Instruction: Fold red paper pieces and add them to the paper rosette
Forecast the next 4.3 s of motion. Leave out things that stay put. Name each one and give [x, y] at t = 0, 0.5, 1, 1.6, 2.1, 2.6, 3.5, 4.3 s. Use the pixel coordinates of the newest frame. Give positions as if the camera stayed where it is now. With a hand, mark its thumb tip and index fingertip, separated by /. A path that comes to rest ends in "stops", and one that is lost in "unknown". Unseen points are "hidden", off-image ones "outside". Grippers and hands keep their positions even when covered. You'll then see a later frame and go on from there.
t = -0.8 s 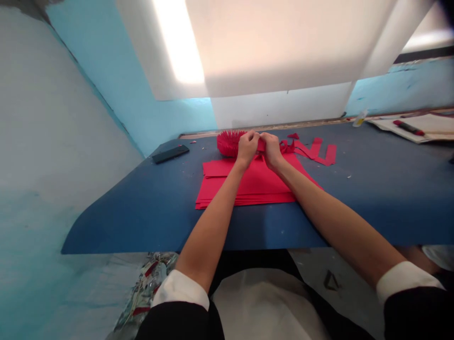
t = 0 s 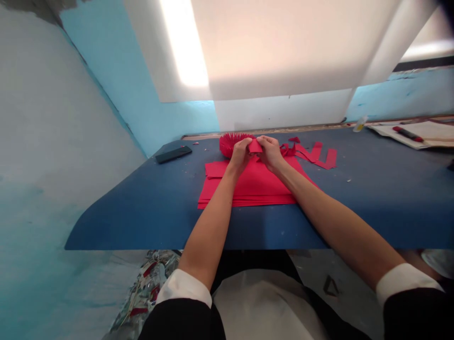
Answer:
small folded red paper piece: [255, 146] [255, 138] [251, 139] [246, 141] [243, 135] [243, 135] [246, 137] [248, 137]
left hand: [253, 134]/[250, 145] [252, 140]/[251, 140] [250, 134]/[244, 142] [238, 128]/[235, 139] [248, 133]/[241, 136] [249, 136]/[242, 136] [246, 138]/[245, 136] [246, 142]/[244, 138]
right hand: [253, 134]/[259, 143] [259, 130]/[262, 138] [256, 142]/[255, 133] [246, 151]/[249, 143] [250, 148]/[248, 145] [255, 146]/[249, 144] [259, 148]/[253, 146] [252, 141]/[255, 143]

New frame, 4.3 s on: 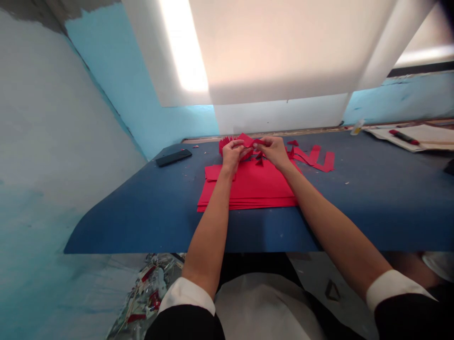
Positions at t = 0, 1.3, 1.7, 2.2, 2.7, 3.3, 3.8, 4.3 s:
left hand: [244, 146]/[243, 142] [256, 144]/[249, 145] [257, 144]/[250, 146] [259, 142]/[249, 146] [259, 141]/[249, 146] [257, 144]/[249, 146] [257, 140]/[247, 145] [250, 139]/[242, 139]
right hand: [251, 144]/[254, 147] [256, 144]/[262, 145] [257, 144]/[261, 145] [256, 143]/[261, 145] [249, 145]/[260, 141] stops

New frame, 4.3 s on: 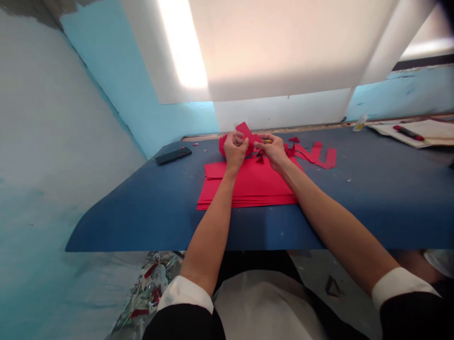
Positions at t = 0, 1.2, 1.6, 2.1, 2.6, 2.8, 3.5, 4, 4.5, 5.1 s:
small folded red paper piece: [248, 135] [247, 135] [249, 134] [247, 133] [246, 134] [247, 134] [248, 133] [247, 134] [257, 140] [255, 142]
left hand: [250, 136]/[243, 136] [246, 136]/[242, 138] [245, 138]/[247, 138] [244, 136]/[244, 136] [245, 134]/[243, 135] [244, 135]/[243, 135] [249, 131]/[241, 136] [247, 134]/[243, 138] [255, 144]/[253, 145] [250, 140]/[249, 148]
right hand: [251, 142]/[259, 138] [251, 147]/[254, 148] [251, 143]/[258, 153] [249, 141]/[255, 146] [251, 140]/[256, 144] [251, 139]/[255, 142] [245, 140]/[250, 140] [246, 147]/[250, 143] [255, 143]/[255, 141] [255, 144]/[256, 141]

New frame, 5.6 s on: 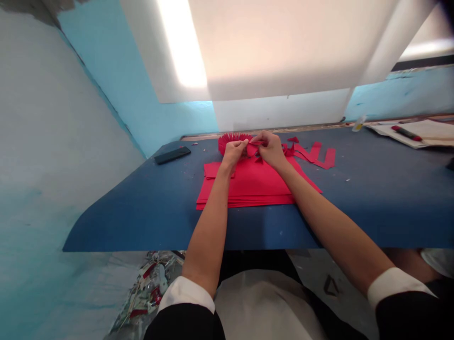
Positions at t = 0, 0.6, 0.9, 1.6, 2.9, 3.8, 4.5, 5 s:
left hand: [250, 138]/[249, 147] [250, 136]/[247, 145] [253, 136]/[251, 145] [255, 137]/[250, 145] [264, 140]/[254, 148] [258, 141]/[252, 146] [262, 141]/[253, 147] [249, 140]/[248, 142]
right hand: [256, 146]/[253, 143] [249, 138]/[255, 143] [253, 138]/[255, 141] [253, 140]/[256, 141] [260, 130]/[266, 142] [251, 138]/[259, 142] [259, 128]/[264, 137] [250, 131]/[254, 138]

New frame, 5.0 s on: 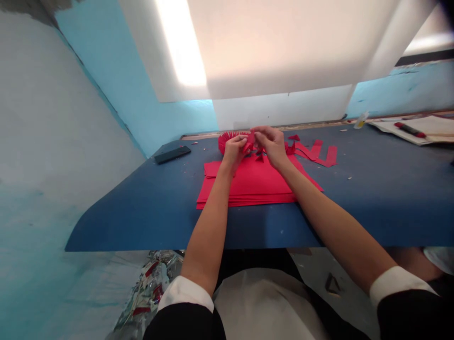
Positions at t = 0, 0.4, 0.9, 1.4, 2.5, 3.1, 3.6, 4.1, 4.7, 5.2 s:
left hand: [249, 139]/[248, 140] [250, 144]/[247, 147] [253, 139]/[249, 144] [254, 136]/[247, 147] [249, 141]/[252, 141] [254, 137]/[253, 136] [248, 133]/[243, 135] [248, 130]/[243, 132] [254, 133]/[249, 134] [256, 135]/[250, 136]
right hand: [250, 129]/[254, 136] [245, 140]/[249, 137] [254, 142]/[252, 138] [251, 139]/[254, 139] [251, 137]/[255, 138] [257, 130]/[259, 134] [255, 128]/[258, 133] [247, 140]/[253, 138] [244, 136]/[253, 139] [249, 135]/[253, 138]

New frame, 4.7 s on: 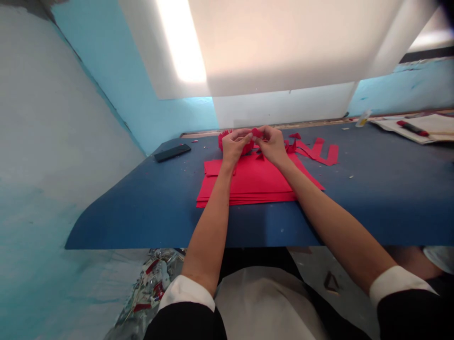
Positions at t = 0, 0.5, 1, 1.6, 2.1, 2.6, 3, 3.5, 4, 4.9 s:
left hand: [255, 131]/[249, 132] [257, 133]/[251, 134] [255, 131]/[251, 134] [251, 127]/[247, 133] [259, 132]/[253, 136] [253, 135]/[250, 138] [248, 128]/[245, 132] [246, 124]/[244, 134] [249, 132]/[247, 130] [254, 135]/[249, 134]

